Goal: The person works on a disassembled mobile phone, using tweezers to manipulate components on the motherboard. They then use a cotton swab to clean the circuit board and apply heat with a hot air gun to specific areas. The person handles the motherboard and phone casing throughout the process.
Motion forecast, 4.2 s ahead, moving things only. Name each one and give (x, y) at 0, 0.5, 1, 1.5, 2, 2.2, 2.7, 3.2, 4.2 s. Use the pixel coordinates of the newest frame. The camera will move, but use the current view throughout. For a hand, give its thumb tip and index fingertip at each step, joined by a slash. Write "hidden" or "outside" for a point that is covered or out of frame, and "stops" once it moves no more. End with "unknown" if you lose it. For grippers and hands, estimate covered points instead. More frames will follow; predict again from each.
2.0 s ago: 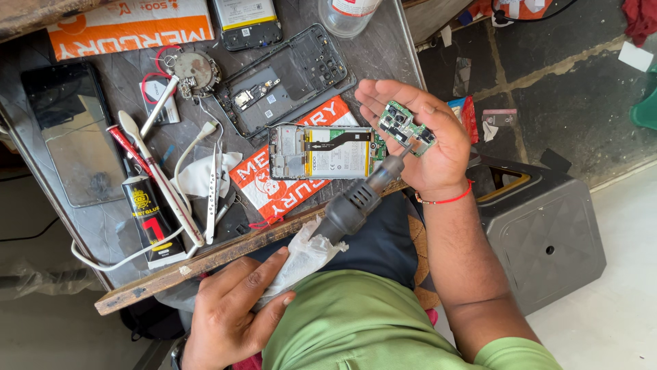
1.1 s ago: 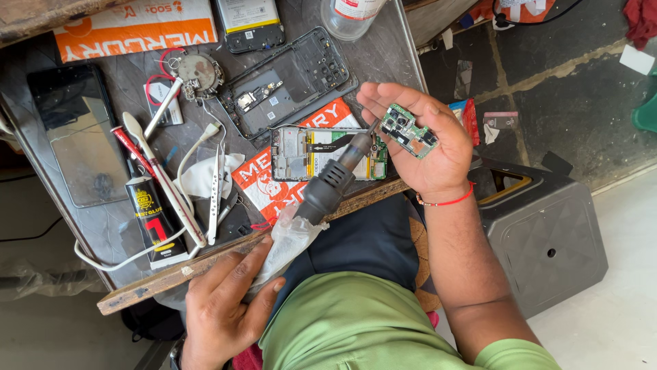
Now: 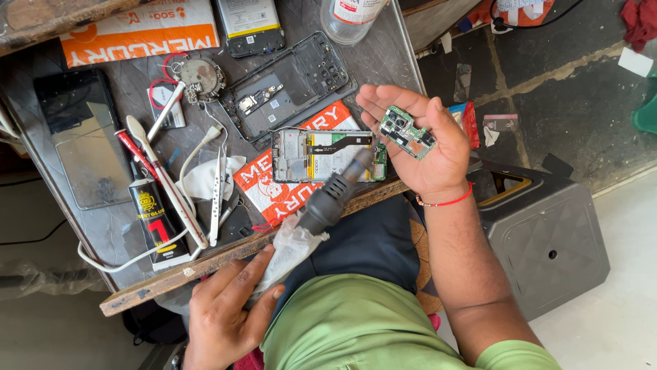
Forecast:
hot air gun with plastic-wrapped handle: (312, 221) (329, 232) (331, 229) (328, 232) (311, 222) (309, 226) (325, 233) (308, 228) (332, 237)
left hand: (279, 287)/(267, 246) (292, 299)/(284, 257) (294, 297)/(286, 254) (289, 302)/(281, 260) (277, 294)/(265, 254) (274, 296)/(261, 256) (286, 301)/(276, 260) (273, 291)/(261, 254) (292, 302)/(284, 259)

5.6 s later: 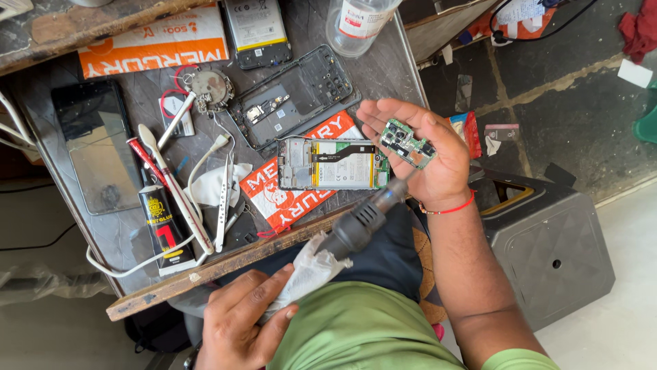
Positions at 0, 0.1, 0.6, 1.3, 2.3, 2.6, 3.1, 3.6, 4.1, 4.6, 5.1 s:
hot air gun with plastic-wrapped handle: (336, 245) (330, 242) (306, 229) (299, 235) (274, 239) (310, 251) (334, 235) (331, 234) (323, 227) (331, 243) outside
green phone motherboard: (408, 144) (409, 144) (410, 144) (414, 141) (418, 134) (425, 139) (412, 134) (408, 133) (411, 133) (414, 126) (450, 139)
left hand: (292, 307)/(287, 267) (294, 309)/(287, 268) (275, 294)/(263, 257) (261, 304)/(247, 266) (240, 306)/(224, 272) (267, 315)/(251, 272) (290, 304)/(279, 259) (291, 302)/(278, 258) (285, 296)/(274, 256) (288, 303)/(283, 264) outside
right hand: (431, 117)/(383, 104) (435, 115)/(385, 102) (436, 115)/(386, 103) (444, 114)/(393, 91) (454, 113)/(413, 98) (456, 127)/(421, 109) (443, 118)/(404, 103) (437, 117)/(399, 100) (444, 110)/(403, 100) (445, 105)/(409, 92) (473, 133)/(454, 118)

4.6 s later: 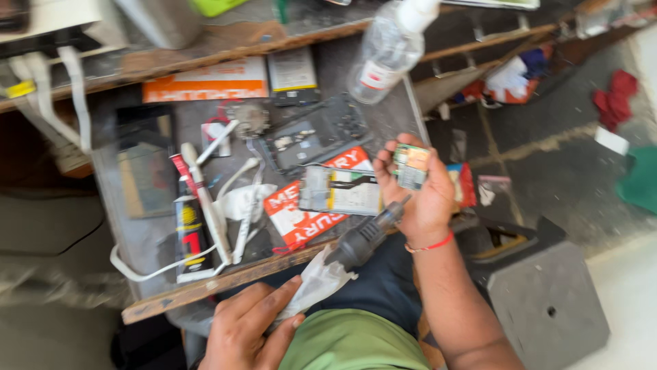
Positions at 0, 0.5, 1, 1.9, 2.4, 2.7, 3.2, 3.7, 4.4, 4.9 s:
hot air gun with plastic-wrapped handle: (340, 259) outside outside outside hidden hidden hidden hidden hidden hidden
green phone motherboard: (411, 166) (441, 179) (366, 160) (370, 166) (336, 201) (298, 226) (260, 205) (260, 200) (202, 68) (231, 85)
open phone chassis with battery: (346, 191) (346, 191) (346, 191) (346, 191) (346, 191) (346, 191) (321, 184) (319, 183) (272, 138) (269, 138)
left hand: (297, 318)/(295, 278) outside outside outside (76, 209)/(75, 193) (291, 244)/(285, 217) (255, 224)/(238, 194) (258, 226)/(237, 194) (193, 102)/(165, 44) (216, 110)/(204, 71)
right hand: (435, 151)/(405, 139) (459, 174)/(444, 162) (370, 158)/(375, 135) (374, 175)/(381, 128) (334, 215)/(334, 151) (306, 241)/(288, 170) (324, 209)/(323, 153) (324, 207)/(321, 158) (266, 130)/(252, 98) (263, 147)/(270, 68)

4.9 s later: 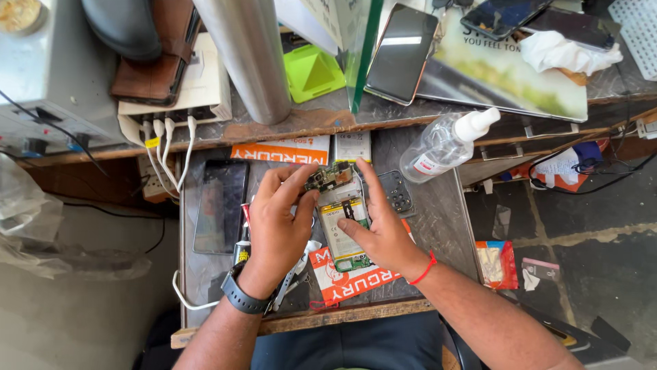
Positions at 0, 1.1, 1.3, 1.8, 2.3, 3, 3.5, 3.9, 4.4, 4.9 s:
green phone motherboard: (330, 177) (340, 184) (339, 184) (342, 188) (344, 189) (342, 188) (343, 188) (338, 193) (340, 190) (362, 205)
open phone chassis with battery: (346, 218) (344, 214) (343, 215) (344, 215) (345, 216) (345, 215) (347, 220) (348, 224) (351, 217) (369, 211)
left hand: (312, 193)/(312, 165) (316, 198)/(323, 172) (317, 198)/(323, 172) (319, 200)/(326, 177) (321, 203)/(329, 178) (320, 200)/(328, 174) (322, 204)/(330, 176) (322, 212)/(324, 180) (322, 209)/(324, 182) (329, 229)/(333, 225)
right hand: (340, 224)/(358, 161) (342, 220)/(362, 160) (341, 221)/(363, 161) (342, 222)/(364, 161) (342, 223)/(364, 163) (342, 224)/(368, 163) (344, 226)/(363, 164) (343, 230)/(362, 166) (343, 223)/(367, 164) (363, 226)/(404, 180)

